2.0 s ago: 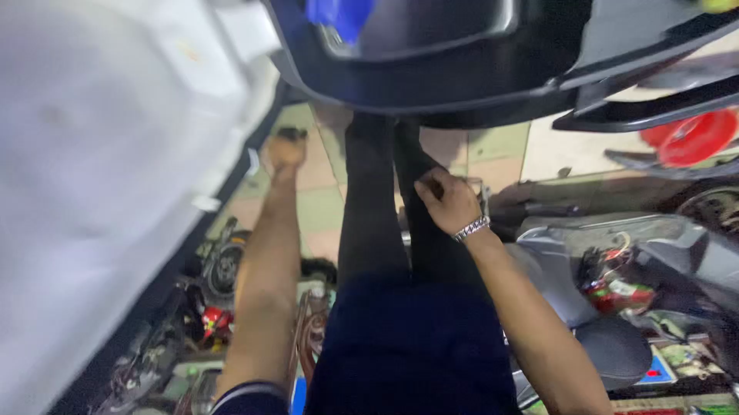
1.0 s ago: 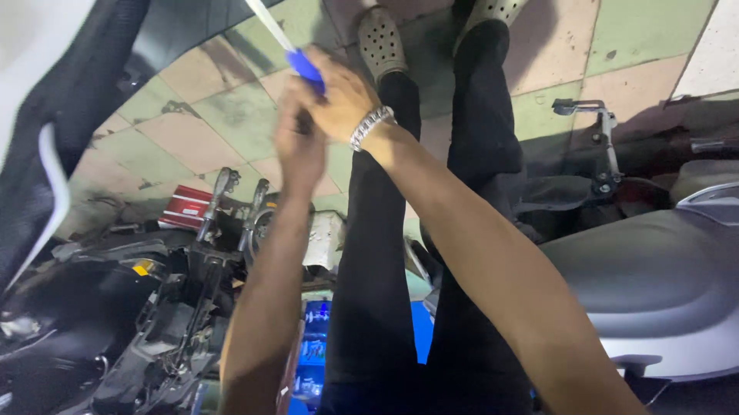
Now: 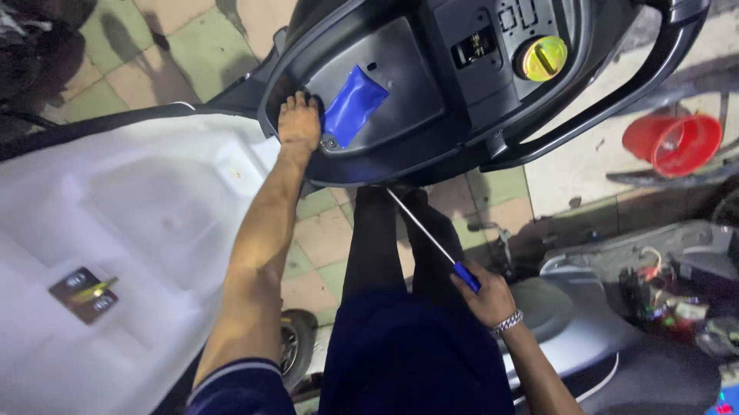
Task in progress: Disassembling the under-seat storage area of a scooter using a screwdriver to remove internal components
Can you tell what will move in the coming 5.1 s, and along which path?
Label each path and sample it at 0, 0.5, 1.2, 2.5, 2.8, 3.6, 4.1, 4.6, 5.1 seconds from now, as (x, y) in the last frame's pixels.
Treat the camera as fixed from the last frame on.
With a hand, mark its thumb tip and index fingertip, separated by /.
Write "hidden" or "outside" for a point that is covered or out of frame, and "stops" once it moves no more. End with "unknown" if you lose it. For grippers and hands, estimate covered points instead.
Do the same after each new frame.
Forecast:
long screwdriver with blue handle: (439, 246) (422, 247) (502, 219) (529, 171) (568, 144) (572, 128) (544, 146) (541, 164) (540, 167)
left hand: (311, 110)/(312, 103) (332, 138)/(332, 145) (339, 133)/(338, 128) (358, 139)/(355, 146) (400, 129)/(395, 133) (407, 42)/(410, 48) (437, 31)/(438, 49) (455, 43)/(464, 56) (456, 52)/(467, 63)
right hand: (452, 276)/(463, 264) (438, 282)/(451, 271) (521, 268)/(525, 257) (539, 213)/(546, 216) (571, 188)/(578, 198) (583, 169)/(589, 176) (572, 187)/(570, 181) (566, 200)/(558, 199) (570, 204)/(555, 223)

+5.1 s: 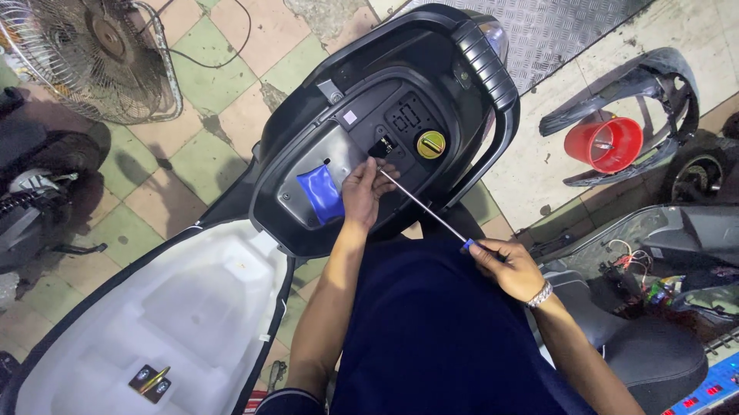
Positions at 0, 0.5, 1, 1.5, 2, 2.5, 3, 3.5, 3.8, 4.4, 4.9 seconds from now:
long screwdriver with blue handle: (446, 225) (448, 222) (439, 196) (409, 176) (406, 164) (400, 168) (393, 163) (400, 168) (413, 165) (381, 175) (395, 167)
left hand: (372, 160)/(383, 162) (392, 156)/(395, 163) (402, 158)/(402, 161) (400, 165)/(386, 176) (401, 165)/(387, 176) (404, 163)/(391, 173) (404, 163)/(392, 172) (404, 163)/(393, 172) (403, 164)/(392, 173) (401, 165)/(389, 173) (412, 162)/(401, 147)
right hand: (470, 247)/(468, 261) (464, 252)/(468, 242) (452, 239)/(456, 220) (417, 208)/(420, 194) (427, 185)/(442, 174) (417, 197)/(431, 195) (421, 182)/(424, 168) (411, 185)/(435, 157) (434, 180)/(454, 179) (429, 211)/(401, 184) (369, 169)/(431, 183)

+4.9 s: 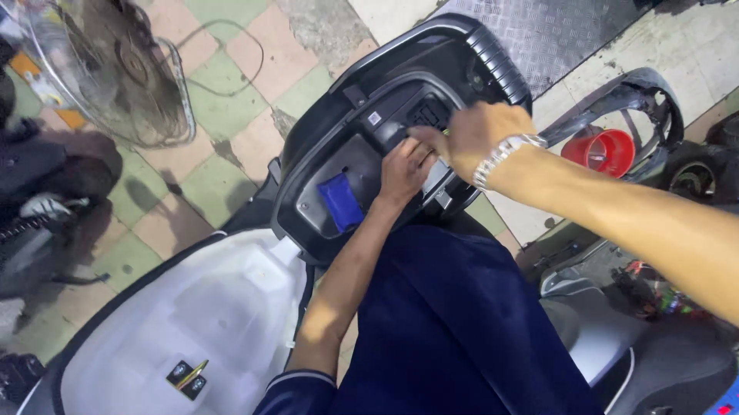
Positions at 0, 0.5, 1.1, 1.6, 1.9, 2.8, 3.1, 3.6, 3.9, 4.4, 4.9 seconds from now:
long screwdriver with blue handle: (436, 136) (437, 144) (438, 153) (455, 164) (488, 183) (460, 203) (456, 204) (462, 190) (457, 174) (437, 154) (412, 128)
left hand: (435, 154)/(424, 140) (418, 165)/(411, 166) (400, 156)/(398, 146) (371, 206)/(370, 200) (368, 198)/(367, 194) (375, 143)/(381, 145) (378, 141)/(384, 143) (407, 138)/(413, 141) (406, 135)/(412, 141) (418, 150)/(390, 95) (432, 119)/(406, 111)
right hand: (415, 136)/(469, 152) (429, 161)/(430, 119) (432, 158)/(449, 116) (465, 172)/(479, 162) (510, 212)/(516, 200) (496, 227)/(487, 223) (493, 228)/(482, 226) (481, 216)/(482, 213) (470, 200)/(476, 192) (384, 107)/(390, 72) (439, 115)/(451, 61)

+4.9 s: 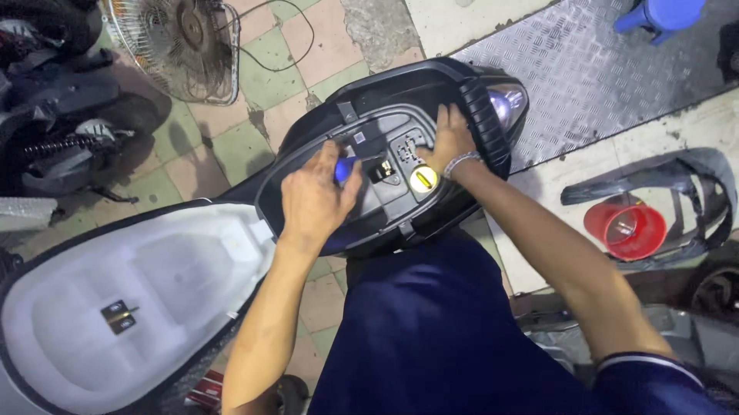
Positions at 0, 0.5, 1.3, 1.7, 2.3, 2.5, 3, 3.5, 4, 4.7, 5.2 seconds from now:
long screwdriver with blue handle: (344, 169) (360, 163) (355, 173) (341, 174) (347, 174) (346, 178) (345, 171) hidden hidden (373, 227) (345, 218)
left hand: (363, 167)/(344, 153) (369, 168)/(362, 159) (360, 181)/(359, 156) (353, 185)/(333, 166) (349, 188)/(351, 162) (343, 185)/(351, 168) (356, 177)/(344, 151) (342, 180)/(325, 183) (324, 174)/(329, 186) (341, 220)/(336, 219) (353, 218)/(356, 219)
right hand: (416, 153)/(442, 105) (420, 147)/(429, 108) (421, 147)/(430, 107) (420, 146)/(430, 106) (421, 146)/(430, 107) (421, 146)/(430, 107) (420, 146)/(429, 108) (419, 145)/(430, 107) (420, 145)/(431, 106) (376, 249)/(379, 241) (351, 242)/(361, 229)

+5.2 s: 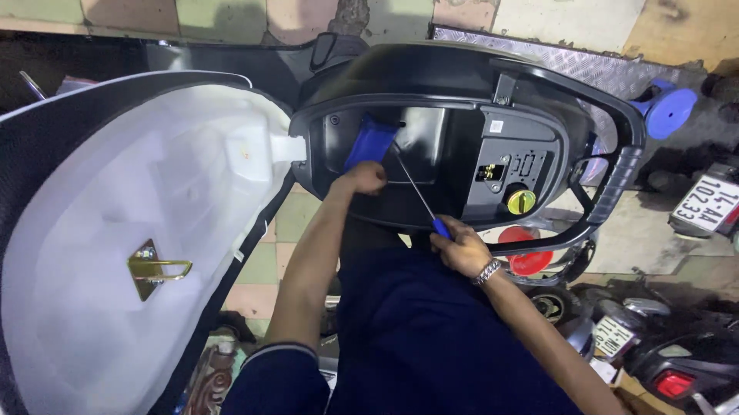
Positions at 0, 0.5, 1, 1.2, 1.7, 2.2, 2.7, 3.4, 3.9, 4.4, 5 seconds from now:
long screwdriver with blue handle: (424, 202) (407, 191) (401, 193) (400, 192) (396, 188) (376, 179) (371, 171) (362, 163) (360, 166) (347, 156) (339, 157)
left hand: (387, 181)/(384, 181) (350, 136)/(357, 132) (356, 136)/(357, 133) (356, 131)/(360, 132) (352, 130)/(359, 133) (346, 131)/(353, 133) (346, 132)/(353, 132) (354, 141)/(356, 140) (347, 131)/(355, 134) (348, 127)/(352, 133) (346, 130)/(349, 137)
right hand: (428, 236)/(433, 220) (415, 219)/(418, 204) (408, 215)/(411, 201) (405, 215)/(408, 202) (404, 203)/(402, 198) (384, 192)/(382, 191) (373, 182)/(375, 184) (369, 185)/(376, 171) (361, 173)/(369, 177) (353, 195)/(349, 174) (344, 192)/(341, 173)

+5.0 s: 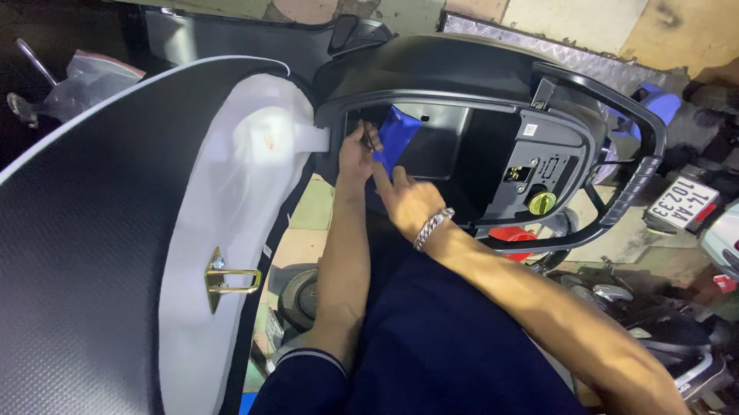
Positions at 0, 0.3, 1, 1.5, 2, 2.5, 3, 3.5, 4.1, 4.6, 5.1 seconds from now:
long screwdriver with blue handle: (375, 153) (372, 151) (378, 148) (382, 146) (385, 147) (382, 139) (385, 138) (382, 177) (455, 218) (456, 224) (379, 212)
blue vinyl tool pouch: (397, 137) (397, 137) (397, 137) (397, 137) (397, 137) (384, 152) (444, 134) stops
left hand: (365, 120)/(368, 128) (365, 118)/(369, 126) (364, 116)/(370, 126) (366, 116)/(375, 123) (368, 116)/(379, 124) (371, 144)/(356, 134) (383, 162)/(386, 157) (360, 162)/(362, 158) (361, 144)/(364, 142) (357, 156)/(364, 156) (344, 159)/(342, 169)
right hand: (379, 191)/(375, 171) (387, 187)/(374, 167) (381, 156)/(400, 177) (395, 171)/(405, 164) (387, 145)/(393, 166) (391, 146)/(374, 139) (381, 150)/(404, 152) (377, 163)/(386, 177) (475, 235)/(473, 226) (472, 228)/(463, 239) (380, 223)/(375, 239)

